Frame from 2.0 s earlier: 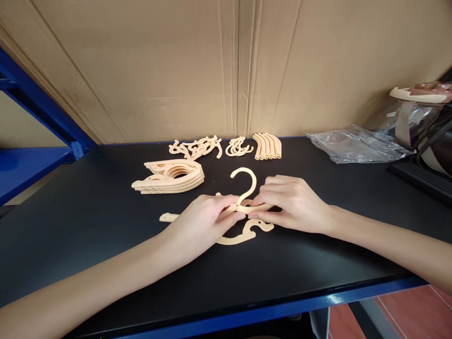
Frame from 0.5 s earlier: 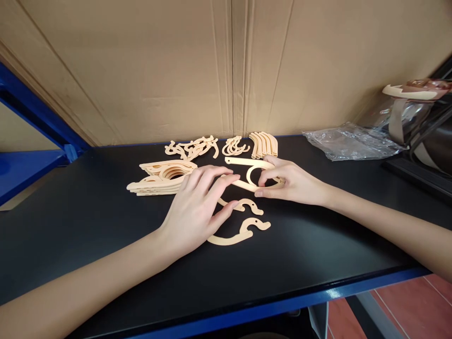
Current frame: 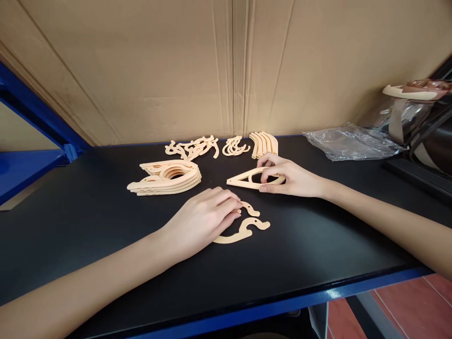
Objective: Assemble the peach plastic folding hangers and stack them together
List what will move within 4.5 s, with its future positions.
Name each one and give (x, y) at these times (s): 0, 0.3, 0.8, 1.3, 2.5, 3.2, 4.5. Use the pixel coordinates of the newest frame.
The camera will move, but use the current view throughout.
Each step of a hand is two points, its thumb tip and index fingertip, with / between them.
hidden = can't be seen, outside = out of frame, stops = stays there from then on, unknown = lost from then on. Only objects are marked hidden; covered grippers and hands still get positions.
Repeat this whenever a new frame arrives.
peach folding hanger body with hook: (257, 179) (256, 179) (254, 183) (252, 187) (247, 182) (247, 185) (249, 190)
peach curved hanger arm piece: (244, 205) (239, 201) (226, 190) (225, 188) (225, 197) (228, 201) (230, 206)
left hand: (238, 211)/(242, 211) (229, 202)/(239, 202) (231, 195)/(223, 197) (224, 192)/(218, 205) (231, 201)/(217, 207) (233, 207)/(217, 206) (232, 211)/(219, 207)
right hand: (261, 191)/(267, 190) (261, 191)/(268, 187) (258, 191)/(258, 190) (255, 203)/(261, 199) (255, 194)/(259, 193) (254, 199)/(263, 196) (251, 202)/(266, 200)

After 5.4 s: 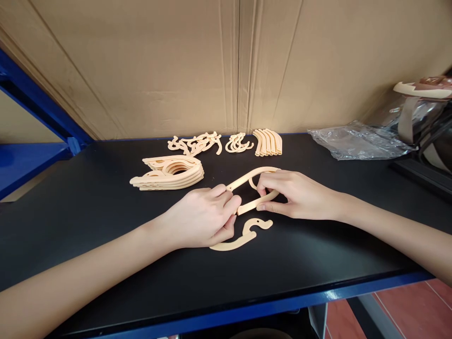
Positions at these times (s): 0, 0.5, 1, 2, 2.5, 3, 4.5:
peach folding hanger body with hook: (254, 190) (261, 193) (263, 200) (265, 199) (262, 203) (261, 210) (233, 196)
peach curved hanger arm piece: (231, 187) (230, 179) (245, 189) hidden hidden hidden hidden
peach curved hanger arm piece: (246, 234) (246, 234) (246, 234) (246, 234) (246, 234) (246, 234) (273, 195)
left hand: (230, 210)/(225, 215) (235, 213)/(242, 211) (222, 209)/(240, 209) (225, 214)/(243, 209) (228, 219)/(246, 215) (229, 202)/(243, 200) (231, 194)/(224, 199)
right hand: (259, 207)/(271, 201) (262, 220)/(276, 204) (262, 216)/(277, 203) (263, 214)/(272, 198) (263, 213)/(267, 197) (262, 204)/(267, 195) (265, 194)/(272, 187)

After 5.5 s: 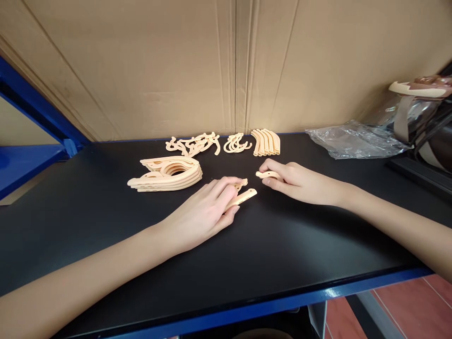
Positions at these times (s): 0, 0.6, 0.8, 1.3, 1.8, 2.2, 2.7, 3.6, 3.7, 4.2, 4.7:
peach curved hanger arm piece: (270, 175) (267, 187) (266, 188) (265, 190) (262, 192) (265, 191) (265, 197) (261, 200) (261, 201) (259, 180) (256, 162)
left hand: (236, 205)/(235, 208) (238, 206)/(238, 205) (238, 207)/(246, 194) (239, 208)/(248, 197) (238, 207)/(246, 196) (239, 208)/(246, 201) (240, 211)/(248, 203) (240, 212)/(246, 206) (240, 212)/(246, 207) (238, 201)/(243, 194) (237, 201)/(243, 189)
right hand: (263, 183)/(266, 182) (259, 192)/(266, 199) (257, 197)/(266, 203) (255, 200)/(259, 205) (259, 196)/(270, 202) (256, 202)/(266, 203) (256, 205)/(256, 205) (256, 207)/(261, 201) (256, 209)/(262, 201) (264, 192)/(270, 193) (272, 170)/(263, 174)

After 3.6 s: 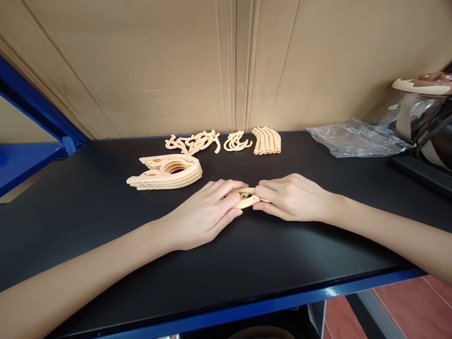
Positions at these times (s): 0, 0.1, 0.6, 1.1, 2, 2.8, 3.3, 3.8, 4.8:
peach folding hanger body with hook: (242, 200) (242, 200) (240, 194) (243, 196) (239, 200) (244, 198) (250, 201) (247, 199) (246, 190)
peach curved hanger arm piece: (261, 199) (261, 200) (259, 178) (257, 160) (246, 200) (252, 192) (257, 196) (235, 204) (233, 201)
left hand: (240, 210)/(246, 205) (240, 211)/(246, 205) (238, 199)/(243, 193) (237, 199)/(243, 188) (249, 222)/(237, 180) (227, 197)/(243, 188) (229, 197)/(242, 185) (244, 215)/(243, 181) (242, 214)/(241, 167)
right hand: (256, 206)/(261, 199) (256, 207)/(262, 199) (264, 190)/(270, 191) (273, 169)/(263, 172) (261, 216)/(261, 208) (264, 181)/(257, 184) (261, 182)/(260, 182) (256, 222)/(237, 189) (259, 183)/(264, 187)

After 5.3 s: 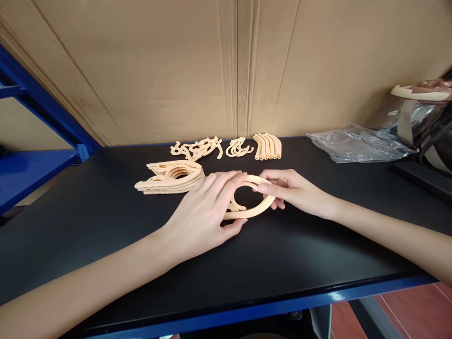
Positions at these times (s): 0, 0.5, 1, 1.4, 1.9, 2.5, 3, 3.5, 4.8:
peach folding hanger body with hook: (248, 196) (181, 167) (177, 170) stops
left hand: (240, 214)/(247, 179) (183, 181)/(182, 146) (176, 182)/(180, 156) (178, 180)/(181, 157) (178, 180)/(181, 157) (173, 187)/(179, 156) (165, 184)/(172, 159) (168, 185)/(173, 156) (205, 144)/(207, 141)
right hand: (258, 189)/(259, 196) (263, 173)/(262, 184) (259, 184)/(260, 190) stops

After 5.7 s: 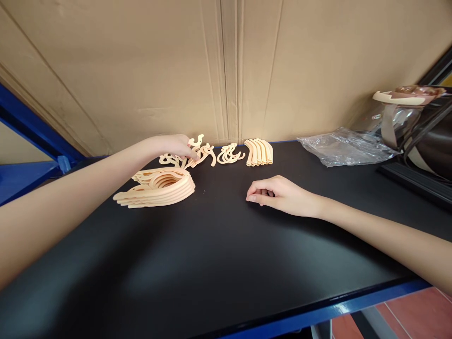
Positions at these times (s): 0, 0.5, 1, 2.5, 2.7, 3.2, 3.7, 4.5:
pair of peach hanger arm pieces: (198, 140) (201, 131) (240, 212) (232, 202) (232, 202) (232, 202) (226, 204) (226, 204)
right hand: (250, 199)/(253, 204) (249, 198)/(248, 201) (248, 200)/(250, 206) (244, 204)/(252, 204) (244, 202)/(255, 202) (243, 200)/(247, 197) (248, 193)/(249, 195) (253, 187)/(253, 191)

